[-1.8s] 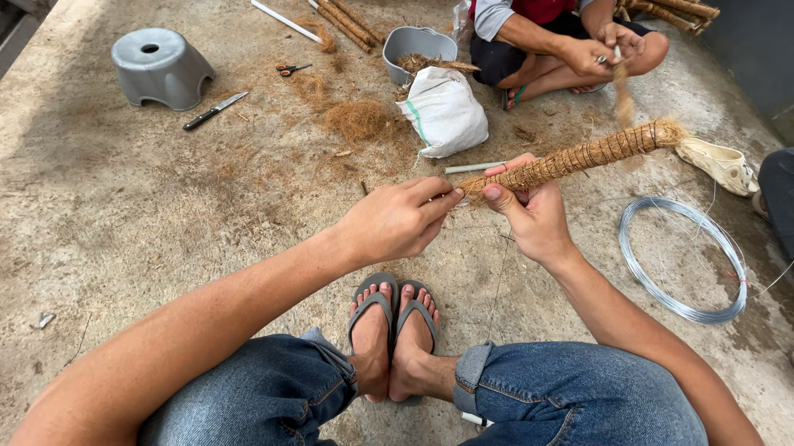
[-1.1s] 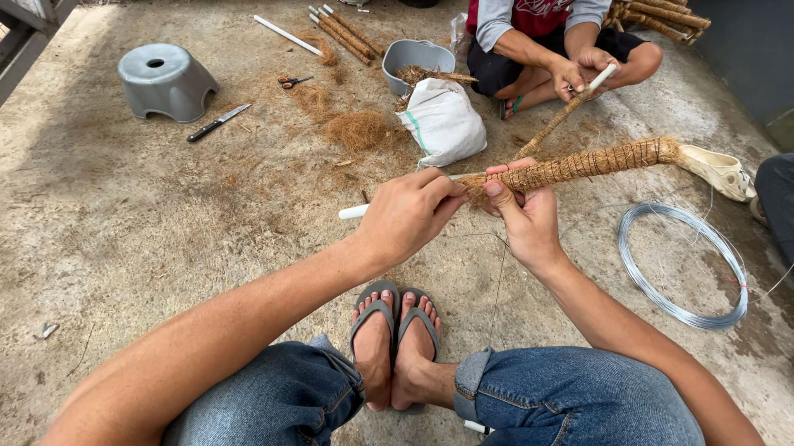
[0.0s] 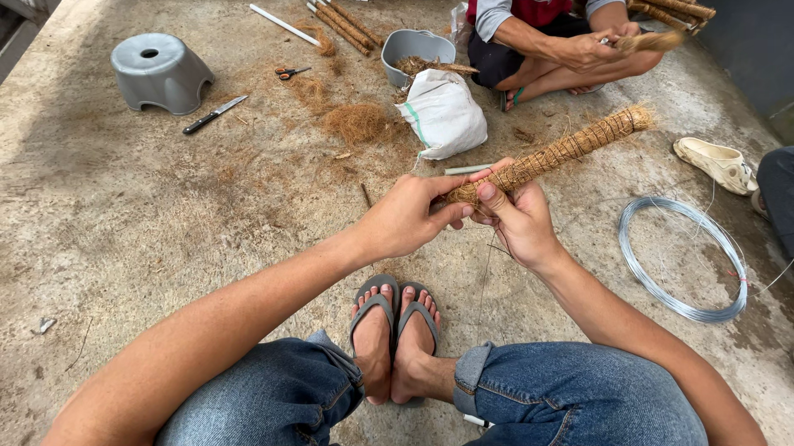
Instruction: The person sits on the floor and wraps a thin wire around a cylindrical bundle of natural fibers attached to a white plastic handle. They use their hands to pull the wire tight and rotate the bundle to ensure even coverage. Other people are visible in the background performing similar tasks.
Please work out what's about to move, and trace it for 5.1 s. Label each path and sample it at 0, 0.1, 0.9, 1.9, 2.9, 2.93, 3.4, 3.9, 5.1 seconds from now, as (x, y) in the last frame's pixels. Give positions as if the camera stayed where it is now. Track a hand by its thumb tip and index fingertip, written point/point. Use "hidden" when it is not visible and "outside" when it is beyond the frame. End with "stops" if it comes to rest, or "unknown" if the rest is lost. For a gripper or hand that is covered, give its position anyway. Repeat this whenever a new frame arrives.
fiber-wrapped white plastic pole: (515, 173) (515, 174) (503, 189) (499, 197) (520, 210) (523, 220) (438, 275) (409, 251) (423, 279)
thin dark wire: (496, 248) (496, 248) (491, 248) (487, 252) (508, 248) (511, 249) (522, 247) hidden (479, 236)
left hand: (469, 213)/(477, 180) (470, 211)/(478, 182) (470, 190)/(474, 218) (476, 211)/(472, 224) (474, 223)/(471, 252) (476, 235)/(471, 262) (445, 285)/(430, 285) (419, 254)/(394, 260) (427, 299)/(404, 290)
right hand: (488, 185)/(477, 182) (489, 186)/(478, 182) (473, 209)/(480, 192) (466, 219)/(472, 202) (505, 219)/(492, 190) (514, 210)/(497, 188) (551, 200)/(523, 207) (507, 281)/(492, 294) (512, 173)/(496, 181)

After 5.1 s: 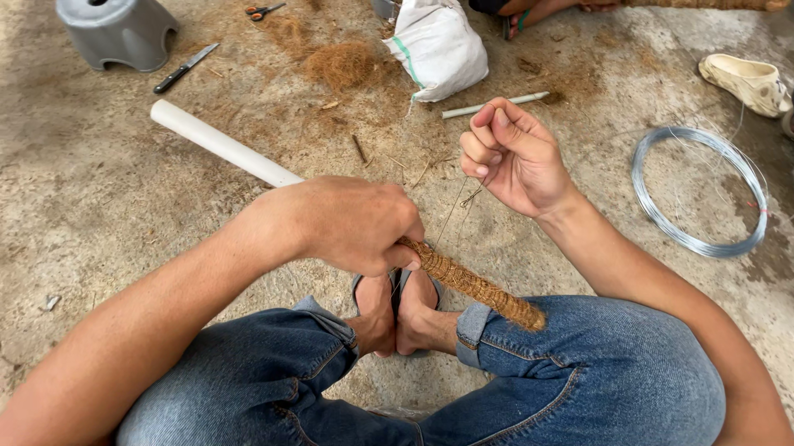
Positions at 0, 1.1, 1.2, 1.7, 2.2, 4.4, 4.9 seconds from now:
fiber-wrapped white plastic pole: (403, 243) (417, 96) (416, 98) (415, 112) (391, 165) (354, 227) (506, 205)
thin dark wire: (466, 190) (451, 161) (454, 166) (431, 186) (459, 185) hidden (488, 176)
left hand: (408, 264)/(383, 255) (402, 118)/(393, 152) (402, 119)/(394, 150) (410, 132)/(388, 140) (406, 183)/(406, 170) (338, 169)/(357, 185) (464, 211)/(462, 235)
right hand: (503, 112)/(484, 123) (468, 149)/(452, 156) (462, 155)/(448, 161) (433, 189)/(426, 190) (456, 145)/(448, 156) unknown

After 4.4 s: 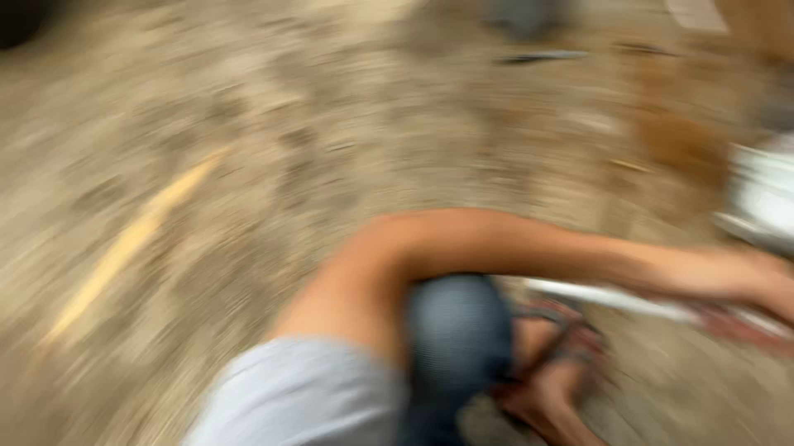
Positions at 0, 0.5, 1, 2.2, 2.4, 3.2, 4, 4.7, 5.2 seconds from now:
fiber-wrapped white plastic pole: (707, 317) outside outside outside outside outside outside outside outside
left hand: (773, 265)/(758, 291) outside outside outside outside outside outside outside outside

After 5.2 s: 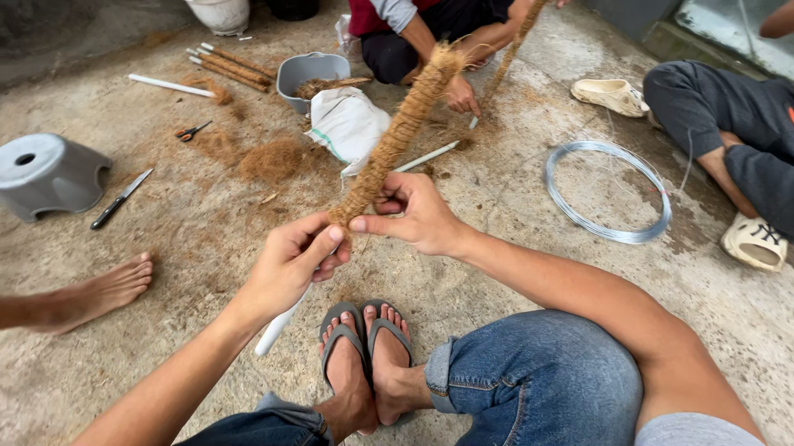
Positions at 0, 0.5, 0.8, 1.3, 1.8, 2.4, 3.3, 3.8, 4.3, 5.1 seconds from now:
fiber-wrapped white plastic pole: (362, 191) (362, 194) (358, 192) (361, 194) (360, 195) (359, 188) (352, 198) (347, 202) (373, 249) (383, 264)
thin dark wire: hidden hidden hidden hidden hidden hidden hidden hidden (371, 211) (385, 223)
left hand: (339, 231)/(350, 243) (346, 227)/(345, 247) (346, 221)/(341, 246) (347, 220)/(349, 245) (336, 210)/(349, 238) (341, 222)/(335, 184) (336, 229)/(328, 202) (333, 227)/(324, 199) (352, 264)/(359, 244) (357, 279)/(370, 255)
right hand: (357, 226)/(362, 210) (359, 223)/(361, 207) (361, 228)/(374, 208) (361, 223)/(366, 209) (365, 219)/(372, 207) (357, 210)/(385, 208) (355, 215)/(361, 211) (353, 219)/(356, 219) (381, 218)/(378, 219) (385, 232)/(384, 226)

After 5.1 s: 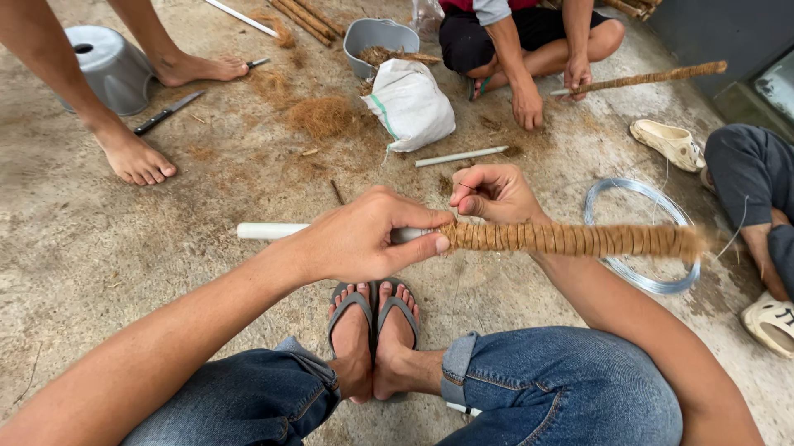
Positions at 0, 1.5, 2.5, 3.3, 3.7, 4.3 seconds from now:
fiber-wrapped white plastic pole: (471, 235) (392, 195) (382, 216) (345, 250) (431, 256) (429, 261)
thin dark wire: (462, 198) (422, 216) (423, 207) (420, 203) (419, 227) (430, 233)
left hand: (445, 244)/(456, 224) (404, 203)/(391, 196) (410, 231)/(415, 214) (360, 260)/(360, 250) (414, 263)/(415, 255) (424, 270)/(426, 256)
right hand: (460, 207)/(458, 202) (425, 217)/(427, 211) (430, 206)/(426, 199) (458, 192)/(451, 187) (439, 227)/(422, 241) (447, 233)/(452, 248)

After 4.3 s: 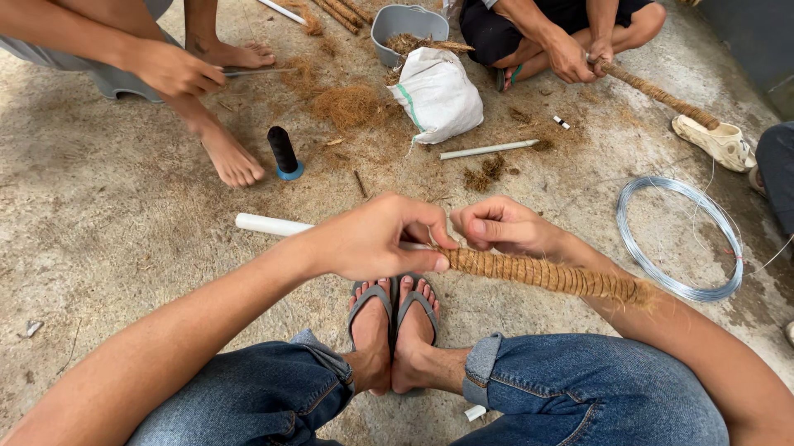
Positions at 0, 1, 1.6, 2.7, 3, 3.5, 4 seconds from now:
fiber-wrapped white plastic pole: (453, 259) (481, 271) (492, 275) (469, 155) (462, 158) (459, 168) (432, 200)
thin dark wire: (453, 229) (485, 240) (483, 236) (466, 210) (459, 215) (452, 215) (447, 221)
left hand: (447, 268)/(450, 253) (470, 283)/(454, 270) (476, 283)/(457, 272) (437, 172)/(427, 178) (434, 174)/(424, 176) (439, 186)/(424, 180) (434, 210)/(424, 199)
right hand: (471, 230)/(476, 246) (468, 214)/(519, 214) (462, 202)/(512, 209) (473, 195)/(457, 184) (469, 213)/(463, 200) (465, 214)/(461, 203) (475, 222)/(455, 209)

